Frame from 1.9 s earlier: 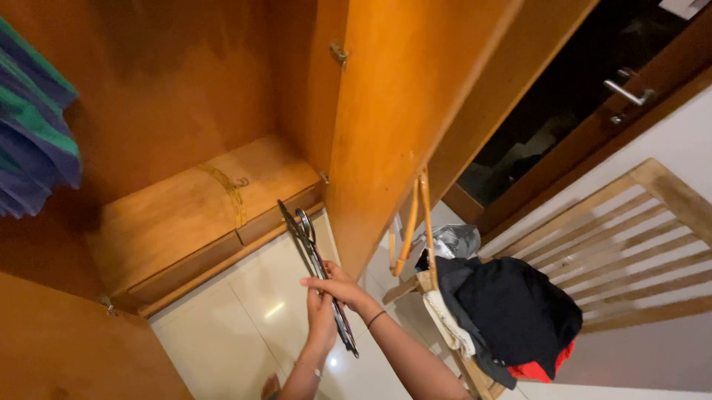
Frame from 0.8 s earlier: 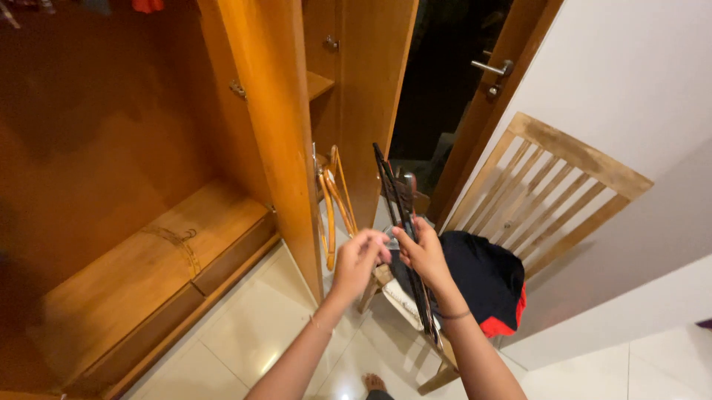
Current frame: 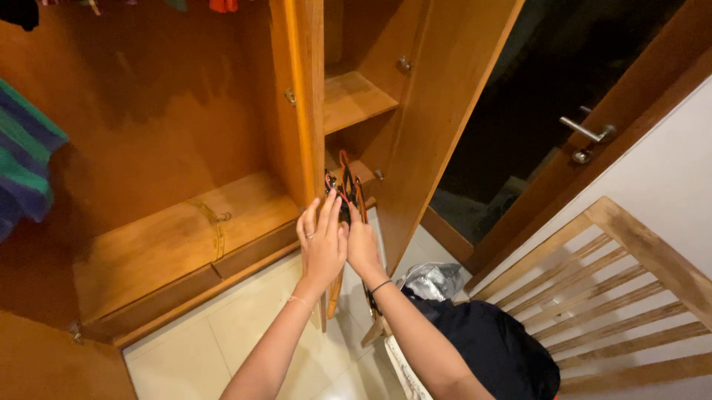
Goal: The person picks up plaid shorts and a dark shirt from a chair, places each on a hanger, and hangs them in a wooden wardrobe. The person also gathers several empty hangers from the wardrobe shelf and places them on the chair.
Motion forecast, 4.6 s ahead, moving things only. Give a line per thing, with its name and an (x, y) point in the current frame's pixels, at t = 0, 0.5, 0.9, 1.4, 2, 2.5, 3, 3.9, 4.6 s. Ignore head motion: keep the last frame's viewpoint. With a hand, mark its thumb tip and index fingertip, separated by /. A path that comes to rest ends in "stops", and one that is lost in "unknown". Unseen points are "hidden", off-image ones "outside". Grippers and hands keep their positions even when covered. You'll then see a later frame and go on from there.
thick black plastic hanger: (350, 211) (352, 222) (354, 236) (356, 229) (351, 220) stops
red wire hanger: (359, 206) (360, 213) (367, 230) (390, 247) (464, 251) (477, 197) (482, 144) (468, 162) (468, 162)
silver metal hanger: hidden hidden (352, 278) (349, 280) (349, 253) hidden hidden hidden (349, 252)
left hand: (339, 230)/(339, 200) (332, 230)/(330, 195) (348, 244)/(347, 210) (361, 244)/(364, 230) (465, 211)/(474, 214) (472, 184)/(478, 182) (465, 178)/(460, 170) (387, 198)/(392, 194) (349, 238)/(349, 233)
right hand: (345, 223)/(350, 205) (334, 225)/(345, 208) (343, 227)/(349, 219) (392, 237)/(390, 236) (459, 249)/(464, 233) (461, 239)/(487, 239) (477, 172)/(475, 188) (439, 204)/(452, 187) (348, 233)/(356, 237)

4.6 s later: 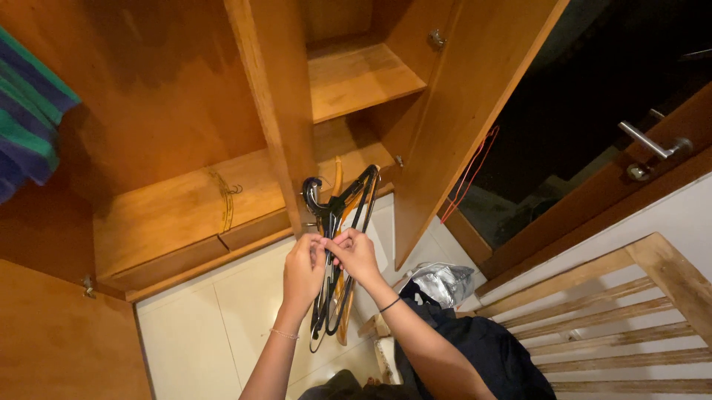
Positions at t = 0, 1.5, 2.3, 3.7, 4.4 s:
thick black plastic hanger: (332, 226) (340, 219) (414, 204) (364, 217) (338, 223)
thin black hanger: (350, 233) (376, 220) (556, 186) (524, 212) (363, 241)
silver metal hanger: (324, 261) (356, 236) (539, 193) (469, 188) (469, 188)
left hand: (320, 248)/(322, 242) (336, 241)/(345, 242) (416, 226)/(422, 226) (363, 237)/(372, 246) (334, 256)/(341, 256)
right hand: (323, 241)/(334, 245) (359, 225)/(356, 231) (541, 176)/(543, 176) (530, 203)/(508, 201) (334, 225)/(332, 246)

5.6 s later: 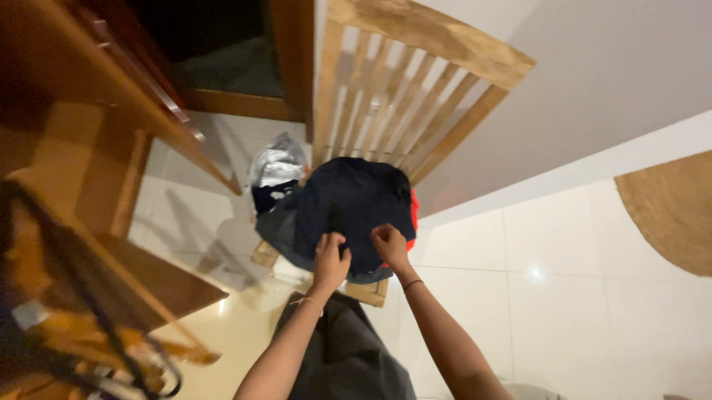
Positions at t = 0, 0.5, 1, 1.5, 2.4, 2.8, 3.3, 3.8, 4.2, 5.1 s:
dark navy shorts: (354, 211) (360, 204) (378, 197) (365, 246) outside outside outside outside outside outside
left hand: (347, 251)/(343, 242) (364, 265)/(357, 252) (341, 242)/(346, 218) (345, 246)/(336, 232) (249, 387)/(257, 375) outside outside outside outside outside
right hand: (374, 234)/(374, 230) (381, 245)/(388, 249) (398, 225)/(389, 214) (384, 245)/(375, 226) (452, 359)/(448, 363) (413, 367)/(403, 341) outside outside outside outside

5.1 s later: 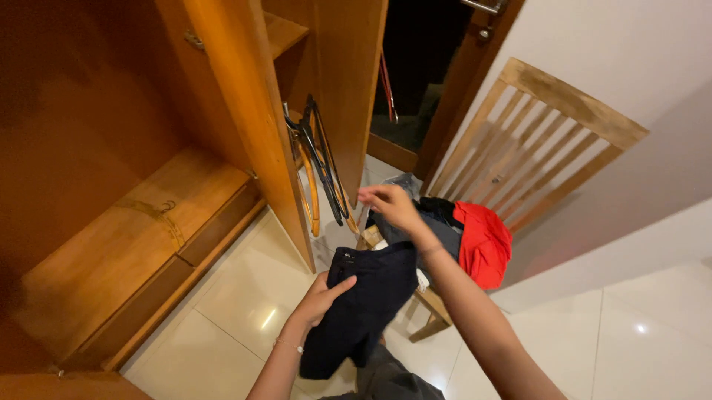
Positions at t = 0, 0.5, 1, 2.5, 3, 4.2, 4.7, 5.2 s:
thin black hanger: (328, 156) (325, 154) (380, 126) (483, 188) (521, 160) (502, 166) (506, 168) (494, 197)
dark navy shorts: (362, 302) (352, 268) (372, 277) (466, 213) (498, 203) (482, 214) (496, 200) (486, 246)
left hand: (355, 277)/(359, 278) (340, 256)/(345, 255) (364, 256)/(368, 256) (472, 174)/(461, 178) (481, 202)/(454, 178) (475, 188)/(465, 182) (462, 202)/(434, 161) (439, 231)/(437, 207)
right hand: (365, 197)/(359, 194) (322, 152)/(319, 152) (379, 133)/(383, 119) (522, 185)/(505, 180) (552, 128)/(533, 131) (534, 149)/(520, 145) (531, 144)/(517, 140) (510, 178)/(496, 166)

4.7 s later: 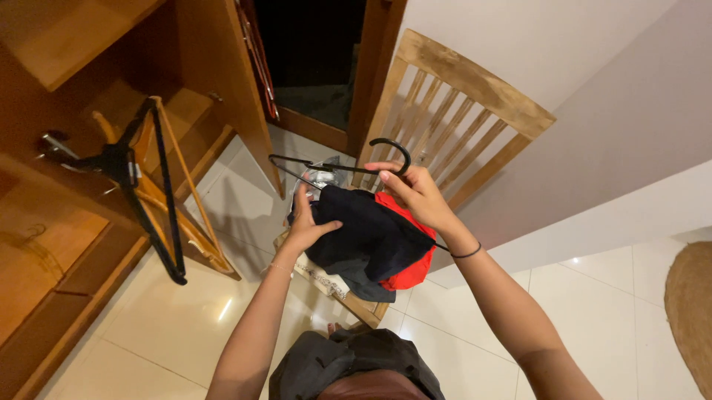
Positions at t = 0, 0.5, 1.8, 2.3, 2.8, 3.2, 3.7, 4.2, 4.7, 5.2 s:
thin black hanger: (373, 194) (341, 257) outside outside hidden hidden hidden hidden hidden hidden
dark navy shorts: (367, 233) (353, 293) outside outside outside outside outside hidden hidden hidden
left hand: (342, 225)/(306, 176) (315, 265)/(313, 234) outside outside unknown
right hand: (384, 175)/(369, 169) (347, 234)/(331, 216) outside outside outside outside unknown

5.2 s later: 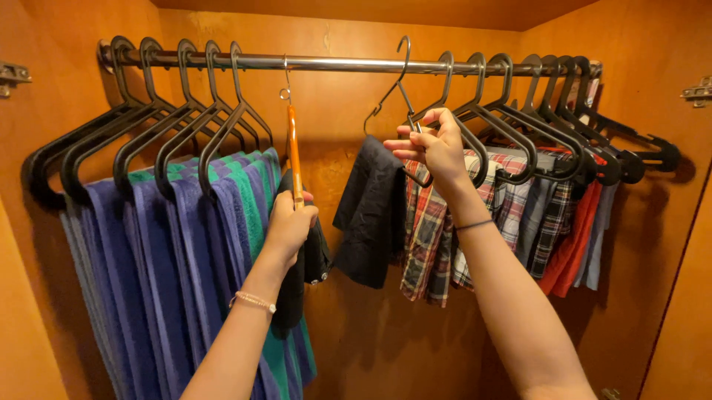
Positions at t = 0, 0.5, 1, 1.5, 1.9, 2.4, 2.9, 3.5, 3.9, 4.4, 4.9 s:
thin black hanger: (400, 122) (413, 125) (424, 123) (420, 131) (420, 131) hidden hidden hidden hidden hidden hidden
dark navy shorts: (369, 211) (384, 217) (392, 206) (389, 215) (389, 215) hidden hidden hidden hidden hidden hidden
left hand: (314, 220)/(312, 203) (317, 216)/(299, 188) (386, 248)/(388, 213) (420, 291)/(418, 257) (474, 389)/(467, 344) outside unknown
right hand: (414, 135)/(426, 120) (425, 138)/(432, 122) (435, 145)/(435, 123) (449, 187)/(466, 155) (493, 364)/(510, 333) outside outside unknown

